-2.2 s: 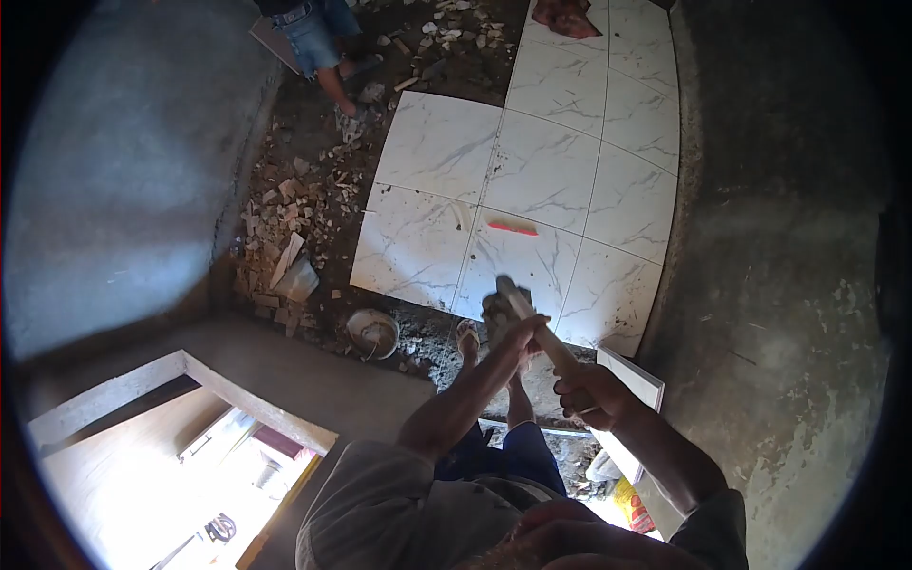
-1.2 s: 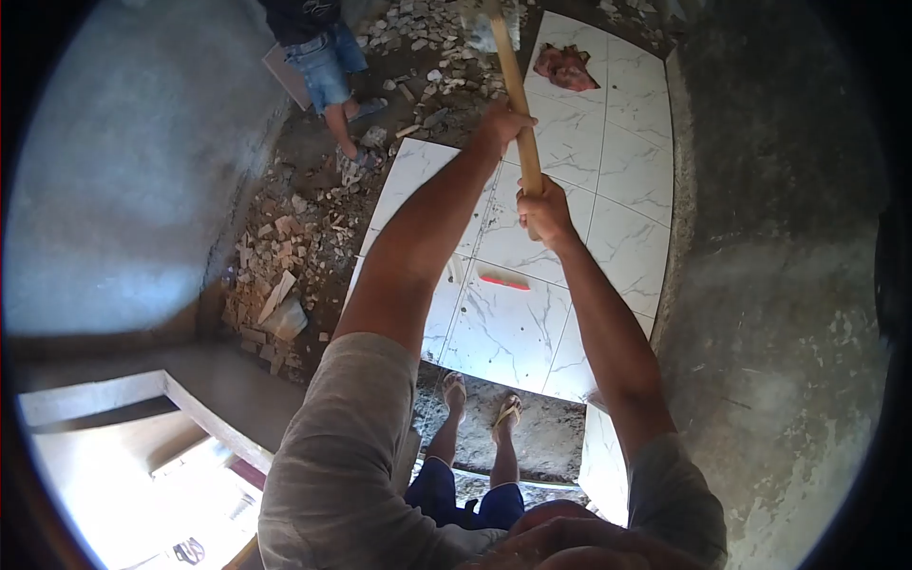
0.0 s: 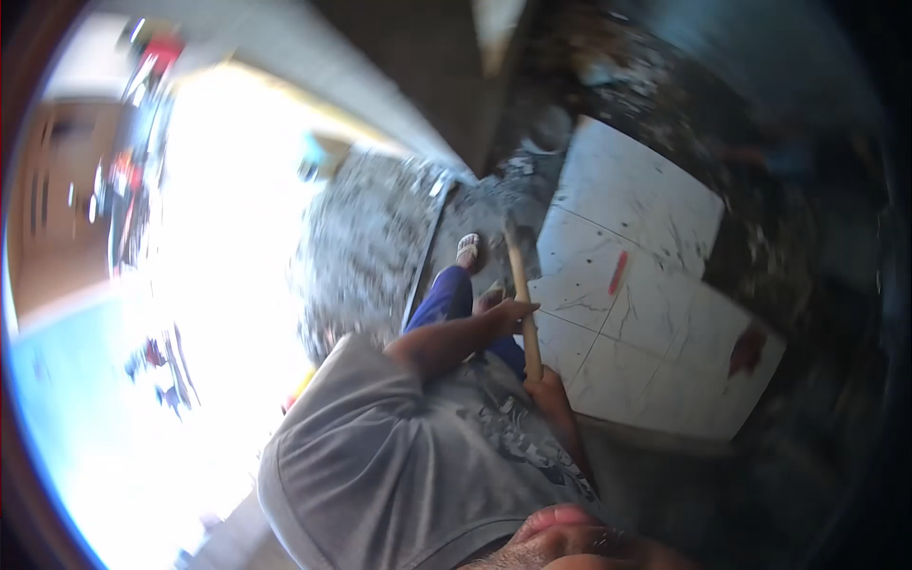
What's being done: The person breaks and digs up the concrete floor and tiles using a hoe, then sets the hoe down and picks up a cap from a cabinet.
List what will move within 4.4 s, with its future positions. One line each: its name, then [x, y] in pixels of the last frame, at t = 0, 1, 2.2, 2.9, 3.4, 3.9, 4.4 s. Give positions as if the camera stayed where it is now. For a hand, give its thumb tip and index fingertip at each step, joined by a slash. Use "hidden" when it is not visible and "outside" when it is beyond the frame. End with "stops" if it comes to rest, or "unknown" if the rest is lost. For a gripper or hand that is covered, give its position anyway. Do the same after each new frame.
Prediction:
wooden-handled hoe: [520, 282] [308, 279] [336, 278] [338, 275] [476, 271] [614, 265] [647, 290]
left hand: [534, 314]/[531, 312] [336, 280]/[326, 284] [367, 280]/[369, 282] [360, 268]/[362, 273] [492, 274]/[496, 284] [597, 282]/[597, 289] [516, 117]/[514, 117]
right hand: [526, 385]/[530, 376] [340, 304]/[343, 305] [340, 305]/[341, 306] [333, 327]/[338, 328] [451, 333]/[455, 337] [562, 329]/[562, 330] [613, 329]/[609, 334]

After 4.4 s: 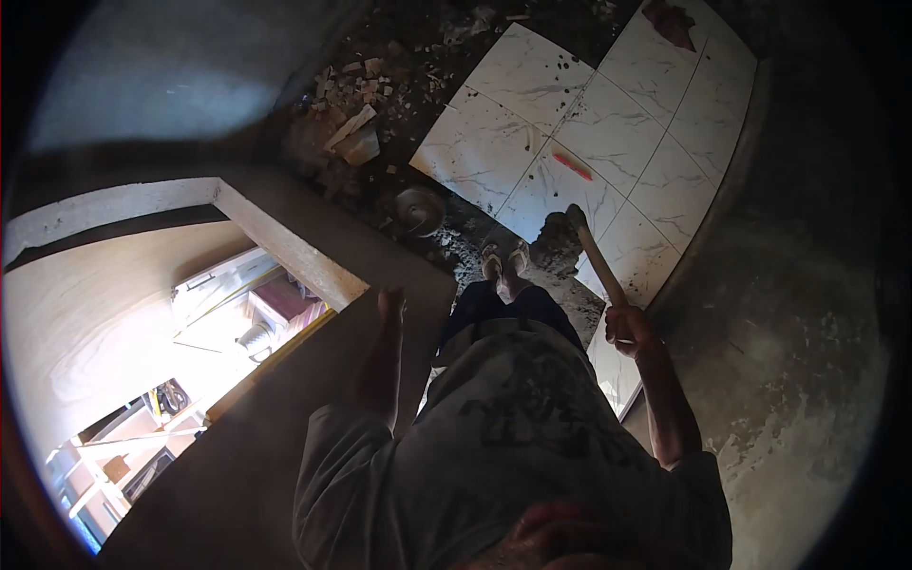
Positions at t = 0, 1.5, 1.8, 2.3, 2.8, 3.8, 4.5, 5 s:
wooden-handled hoe: [591, 256] [543, 27] outside outside [583, 64] [550, 464] [532, 443] [502, 424]
left hand: [406, 287]/[406, 285] [553, 41]/[541, 57] [566, 3]/[562, 7] outside [570, 76]/[567, 75] [615, 346]/[618, 338] [545, 421]/[551, 413] [474, 407]/[488, 398]
right hand: [611, 313]/[614, 316] [563, 17]/[565, 23] [544, 31]/[554, 34] [538, 34]/[544, 35] [530, 118]/[535, 126] [543, 443]/[539, 441] [523, 430]/[524, 428] [485, 423]/[484, 422]

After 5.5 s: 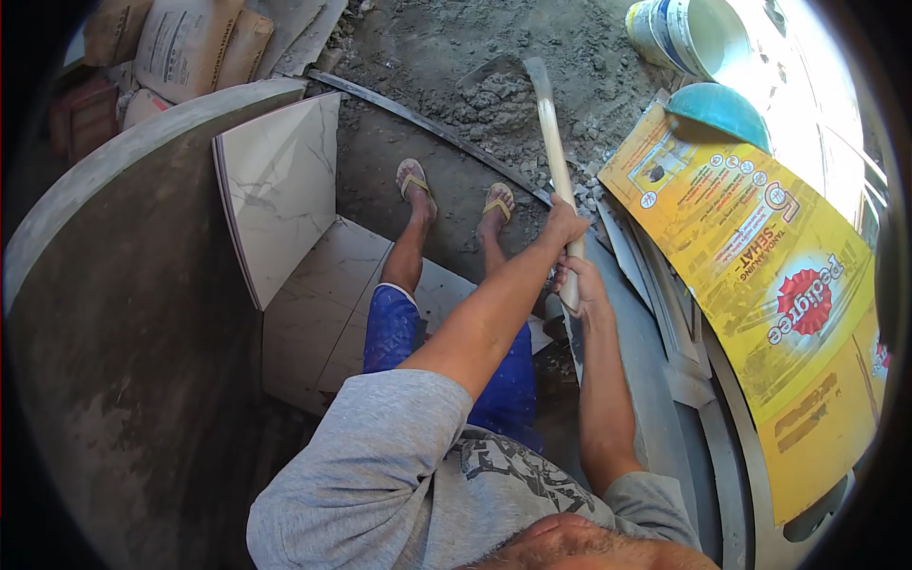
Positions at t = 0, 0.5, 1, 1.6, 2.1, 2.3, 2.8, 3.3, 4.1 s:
wooden-handled hoe: [551, 142] [535, 195] [562, 130] [593, 90] [478, 91] [441, 95] [381, 157] [428, 141] [433, 368]
left hand: [581, 223]/[552, 201] [530, 265]/[512, 238] [617, 170]/[608, 177] [321, 322]/[312, 313] [334, 351]/[334, 345] [326, 354]/[327, 347] [319, 384]/[322, 377] [407, 459]/[408, 446] [499, 444]/[502, 431]
right hand: [562, 259]/[562, 258] [501, 285]/[493, 281] [607, 183]/[604, 185] [588, 153]/[592, 157] [499, 187]/[510, 191] [472, 194]/[487, 196] [457, 247]/[471, 246] [543, 178]/[534, 178] [520, 427]/[517, 425]

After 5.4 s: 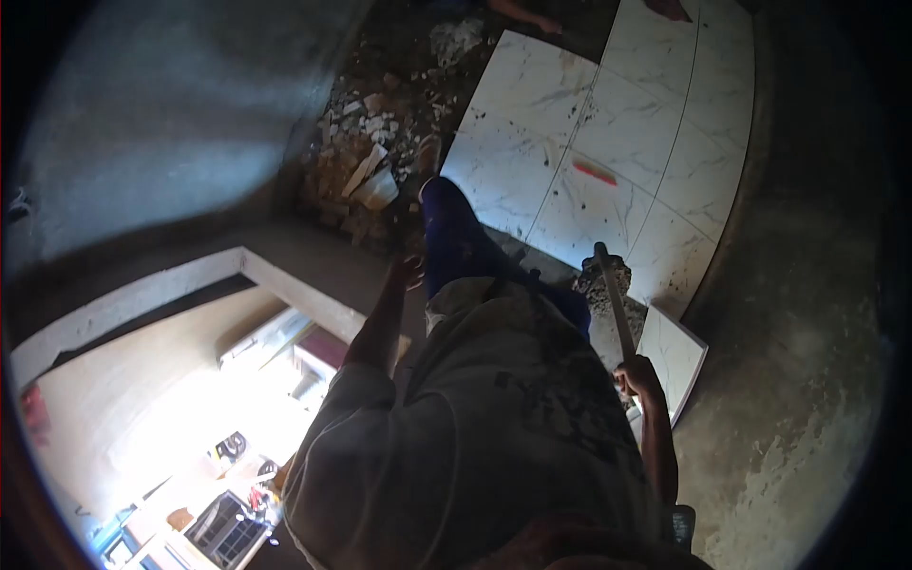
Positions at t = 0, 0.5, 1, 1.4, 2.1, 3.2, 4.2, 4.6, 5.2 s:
wooden-handled hoe: [616, 299] [526, 206] [473, 186] [529, 101] [566, 12] [587, 371] [551, 416] [550, 428] [534, 433]
left hand: [414, 254]/[420, 255] [420, 121]/[420, 119] [475, 145]/[472, 154] [525, 60]/[521, 64] [564, 24]/[561, 22] [571, 273]/[573, 265] [675, 317]/[670, 305] [704, 366]/[701, 352] [674, 390]/[678, 388]
right hand: [617, 372]/[622, 378] [523, 238]/[535, 230] [452, 138]/[463, 142] [500, 52]/[508, 54] [530, 71]/[539, 69] [572, 431]/[584, 432] [560, 470]/[555, 469] [568, 480]/[563, 478] [544, 480]/[538, 479]

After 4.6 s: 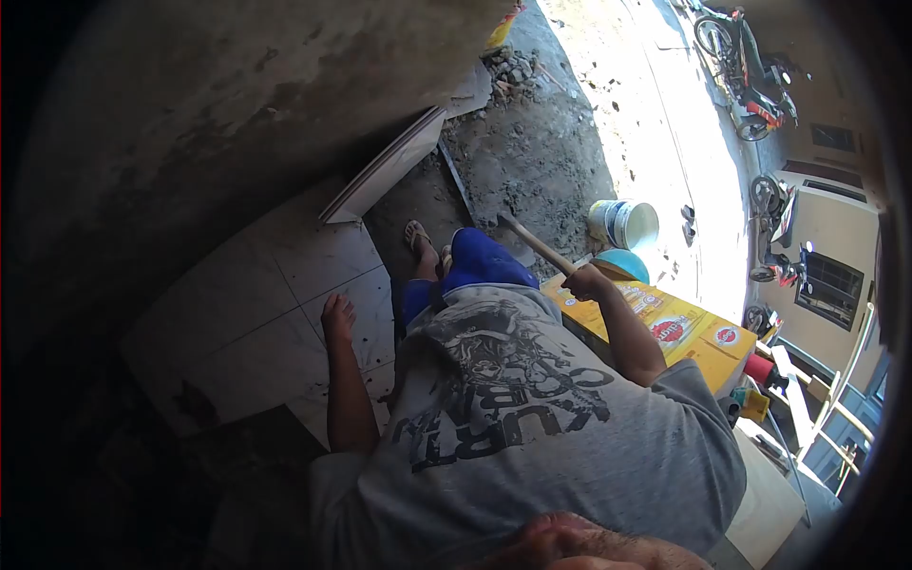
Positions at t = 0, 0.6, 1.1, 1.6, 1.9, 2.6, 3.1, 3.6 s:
wooden-handled hoe: [536, 245] [554, 234] [530, 240] [538, 242] [544, 239] [551, 234] stops
left hand: [339, 297]/[335, 295] [392, 335]/[384, 313] [394, 263]/[381, 255] [439, 259]/[428, 251] [455, 201]/[444, 197] [525, 110]/[511, 108] [538, 191]/[537, 195] [563, 221]/[556, 229]
right hand: [567, 281]/[568, 287] [586, 272]/[589, 273] [563, 272]/[564, 270] [578, 271]/[578, 271] [593, 262]/[591, 264] [628, 161]/[624, 164] [587, 61]/[581, 63] [545, 105]/[540, 107]

